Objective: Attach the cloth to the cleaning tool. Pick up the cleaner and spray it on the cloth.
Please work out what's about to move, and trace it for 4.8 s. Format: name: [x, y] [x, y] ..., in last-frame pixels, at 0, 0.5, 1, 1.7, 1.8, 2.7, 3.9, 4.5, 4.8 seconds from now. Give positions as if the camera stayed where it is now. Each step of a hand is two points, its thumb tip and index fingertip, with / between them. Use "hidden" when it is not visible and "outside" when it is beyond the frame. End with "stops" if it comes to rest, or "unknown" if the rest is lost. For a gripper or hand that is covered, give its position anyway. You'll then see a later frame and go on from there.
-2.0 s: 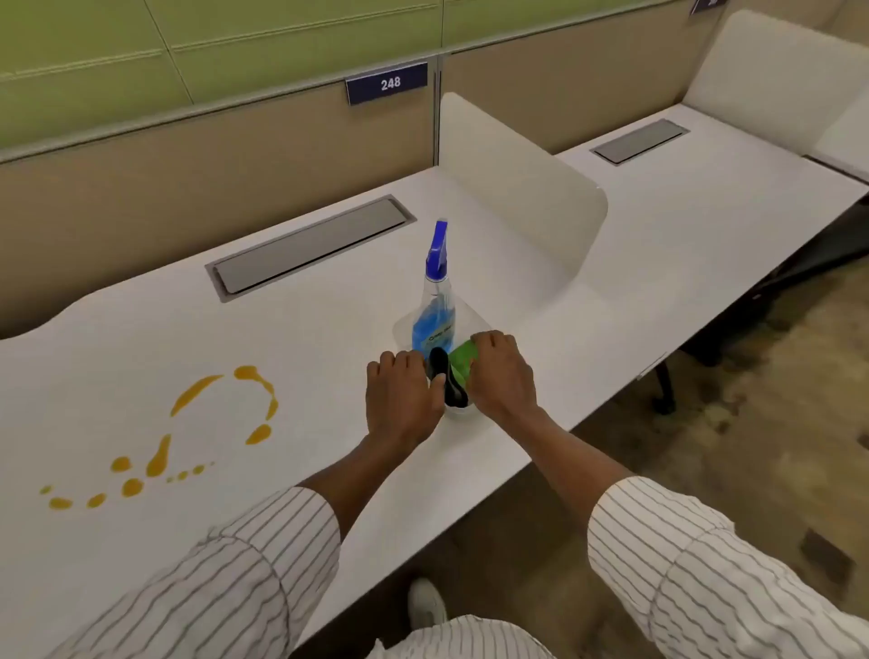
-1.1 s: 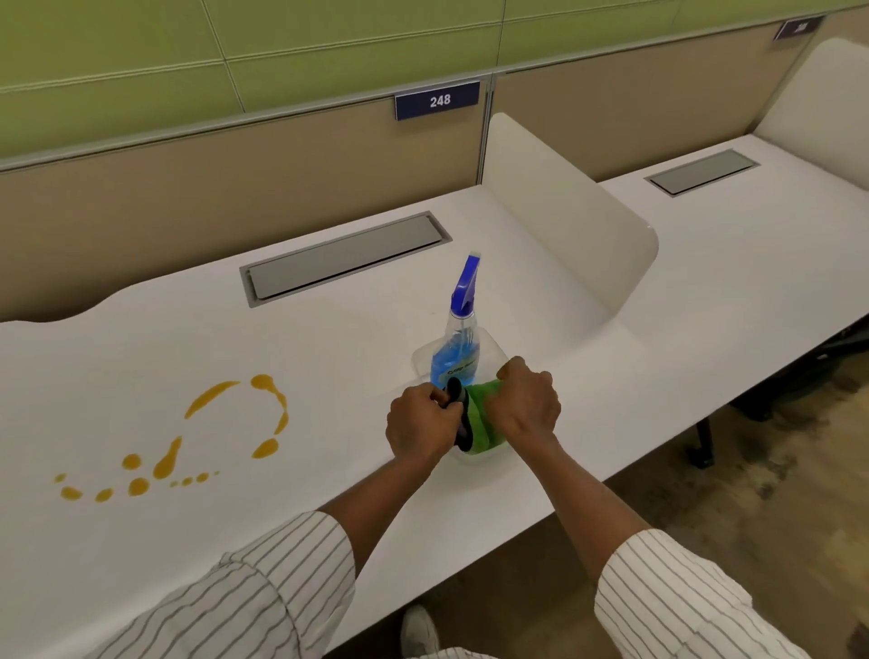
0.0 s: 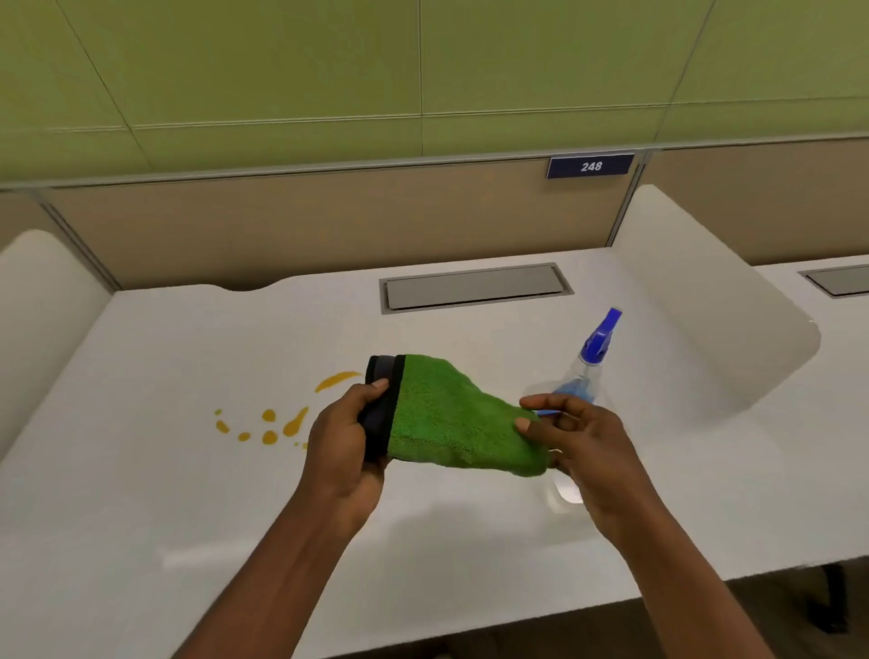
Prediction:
green cloth with black trim: [448, 419] [379, 446] [403, 476] [415, 468] [414, 472] [357, 507] [310, 476] [269, 500] [267, 508]
spray bottle of blue cleaner: [582, 374] [582, 374] [582, 374] [582, 374] [582, 374] [582, 374] [546, 395] [428, 517] [438, 519]
left hand: [385, 389]/[396, 382] [311, 409]/[333, 395] [294, 436]/[385, 437] [366, 451]/[388, 418] [368, 438]/[390, 405] [272, 389]/[336, 454] [202, 396]/[277, 439] [160, 424]/[236, 467] [152, 434]/[230, 474]
right hand: [522, 427]/[526, 407] [432, 438]/[410, 434] [441, 433]/[451, 416] [459, 429]/[462, 421] [459, 433]/[457, 427] [551, 395]/[593, 401] [509, 335]/[507, 341] [313, 498]/[355, 488] [321, 494]/[368, 485]

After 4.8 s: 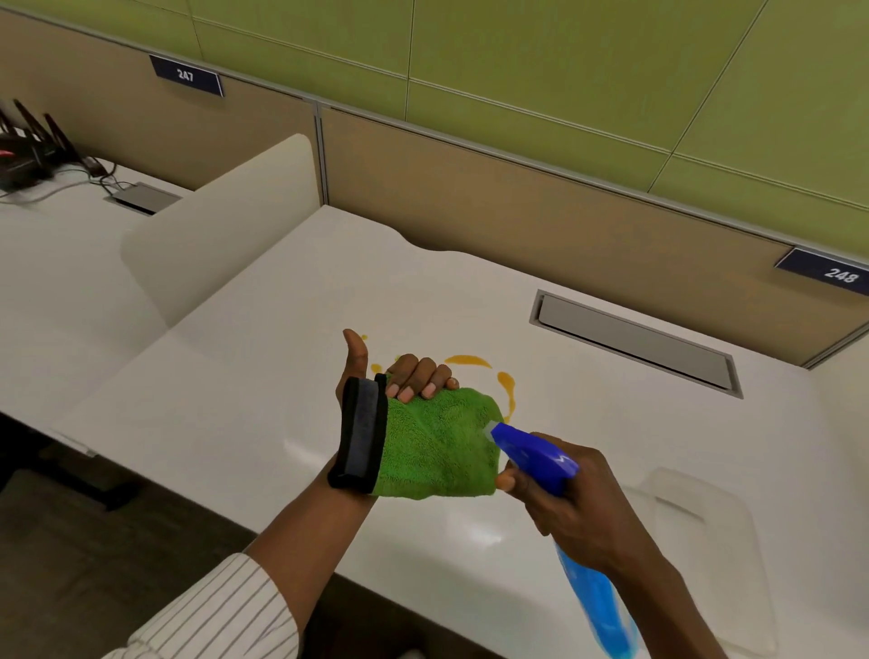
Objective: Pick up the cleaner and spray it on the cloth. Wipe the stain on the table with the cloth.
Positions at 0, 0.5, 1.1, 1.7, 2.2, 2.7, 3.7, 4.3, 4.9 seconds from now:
green cloth with black trim: [420, 443] [428, 449] [430, 442] [422, 455] [434, 469] [439, 470] [442, 463] [441, 410] [497, 401]
spray bottle of blue cleaner: [576, 546] [575, 545] [555, 534] [608, 428] [623, 400] stops
left hand: [364, 335]/[405, 399] [374, 343]/[416, 405] [380, 330]/[416, 394] [374, 338]/[408, 403] [390, 353]/[421, 417] [391, 357]/[426, 420] [412, 358]/[413, 423] [372, 377]/[368, 390] [324, 419]/[326, 392]
right hand: [502, 463]/[520, 476] [509, 461]/[531, 477] [502, 470]/[504, 458] [614, 394]/[613, 378] [633, 362]/[634, 353] [619, 366]/[637, 370] [484, 442]/[461, 434] [469, 418]/[463, 408] [469, 448]/[483, 421]

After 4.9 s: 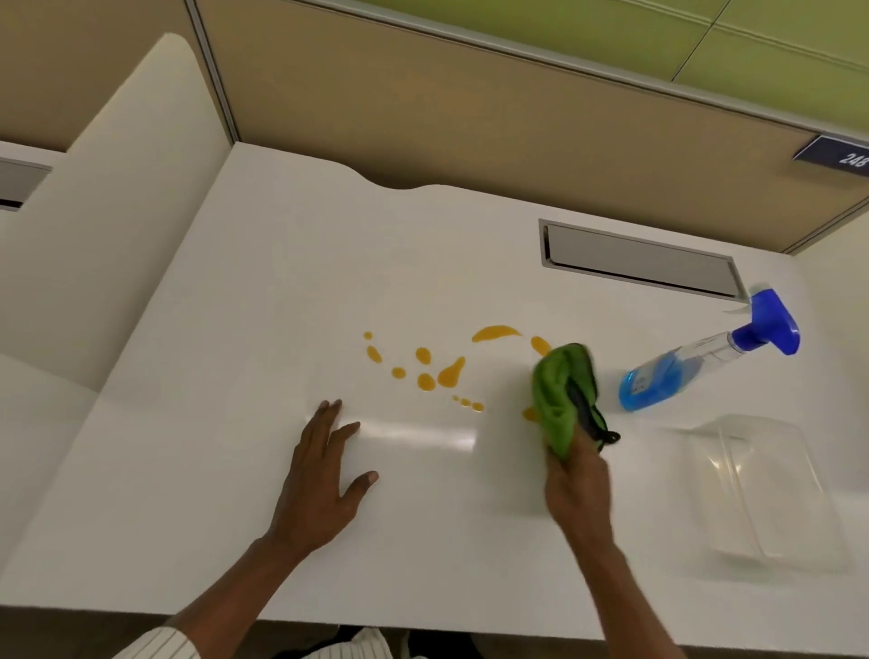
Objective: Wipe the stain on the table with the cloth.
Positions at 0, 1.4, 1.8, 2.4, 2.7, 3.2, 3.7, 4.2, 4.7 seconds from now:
green cloth with black trim: [566, 394] [506, 422] [535, 408] [543, 405] [529, 407] [516, 399] [536, 352] [507, 401] [564, 463]
left hand: [374, 469]/[356, 427] [365, 480]/[321, 430] stops
right hand: [551, 456]/[554, 418] [445, 461]/[463, 418] [473, 427]/[497, 390] [483, 432]/[505, 393] [481, 444]/[495, 402] [470, 446]/[479, 401] [488, 377]/[504, 344] [464, 446]/[470, 402] [496, 482]/[521, 446]

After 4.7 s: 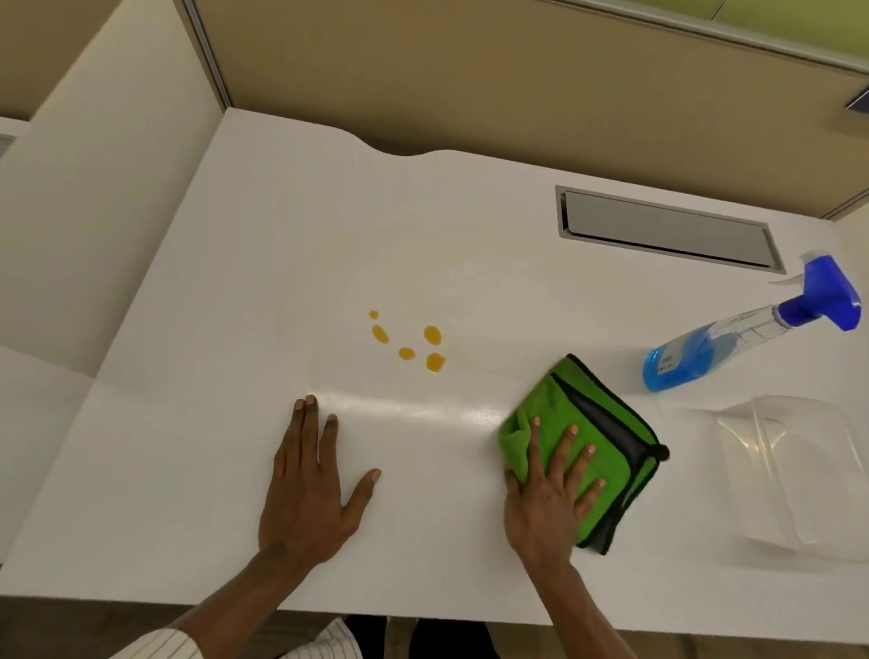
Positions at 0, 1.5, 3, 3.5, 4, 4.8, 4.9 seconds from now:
green cloth with black trim: [584, 448] [472, 369] [482, 358] [419, 327] [441, 303] [407, 281] [377, 285]
right hand: [511, 468]/[537, 430] [441, 424]/[438, 377] [469, 416]/[450, 374] [388, 383]/[383, 341] [401, 348]/[404, 308] [369, 324]/[371, 289] [345, 334]/[342, 297]

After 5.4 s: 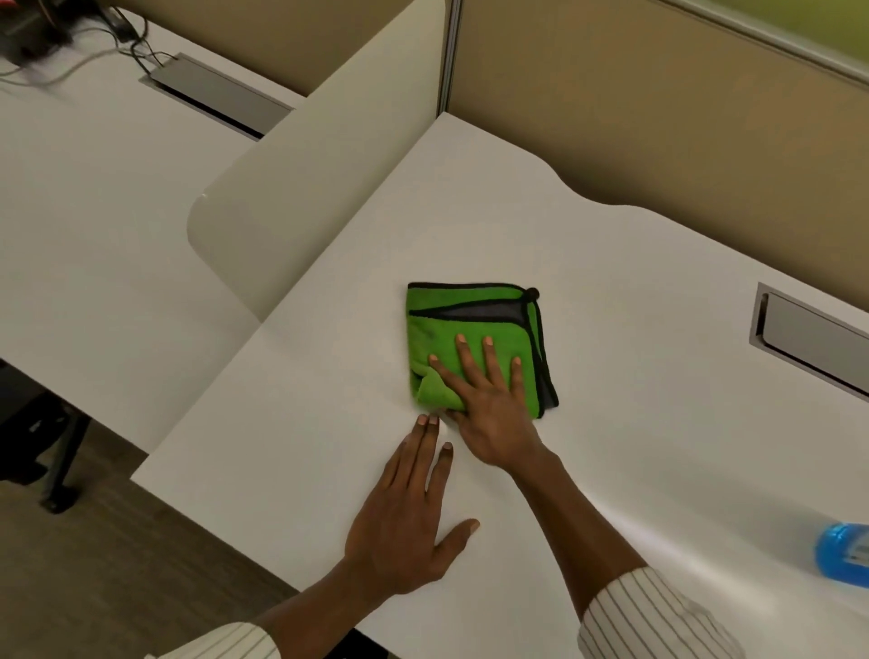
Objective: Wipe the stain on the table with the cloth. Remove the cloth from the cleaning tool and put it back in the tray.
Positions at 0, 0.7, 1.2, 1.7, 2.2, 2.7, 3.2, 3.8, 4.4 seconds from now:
green cloth with black trim: [478, 349] [622, 295] [606, 404] [655, 552] [540, 474] [604, 573] [562, 468] [539, 553] outside
left hand: [473, 511]/[441, 442] [472, 512]/[443, 440] [470, 514]/[442, 441] [474, 516]/[444, 441] [474, 518]/[446, 440] [470, 524]/[445, 441] [435, 548]/[410, 482] [447, 617]/[418, 541] outside
right hand: [439, 403]/[435, 355] [568, 312]/[582, 284] [545, 441]/[559, 389] [569, 575]/[606, 521] [479, 518]/[488, 462] [536, 615]/[553, 549] [509, 511]/[513, 453] [541, 642]/[500, 588] outside

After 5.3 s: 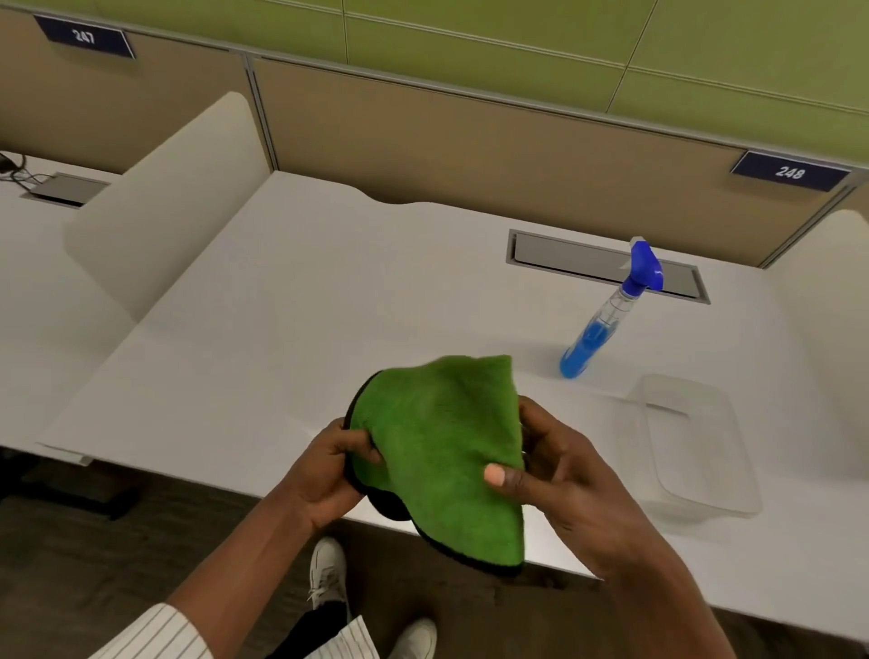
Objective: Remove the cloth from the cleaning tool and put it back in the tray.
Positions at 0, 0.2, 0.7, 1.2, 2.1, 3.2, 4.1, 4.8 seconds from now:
green cloth with black trim: [440, 451] [447, 444] [461, 431] [468, 429] [477, 401] [672, 438] [705, 466] [701, 470]
left hand: [390, 476]/[410, 436] [436, 418]/[462, 418] [450, 449]/[475, 416] [485, 431]/[473, 387] [463, 425]/[468, 366] [627, 407]/[597, 404] [692, 449]/[664, 416] [696, 453]/[642, 413]
right hand: [486, 473]/[474, 415] [473, 415]/[467, 396] [510, 406]/[524, 382] [527, 419]/[509, 408] [493, 395]/[501, 368] [731, 441]/[733, 428] [735, 464]/[757, 460] [737, 485]/[753, 482]

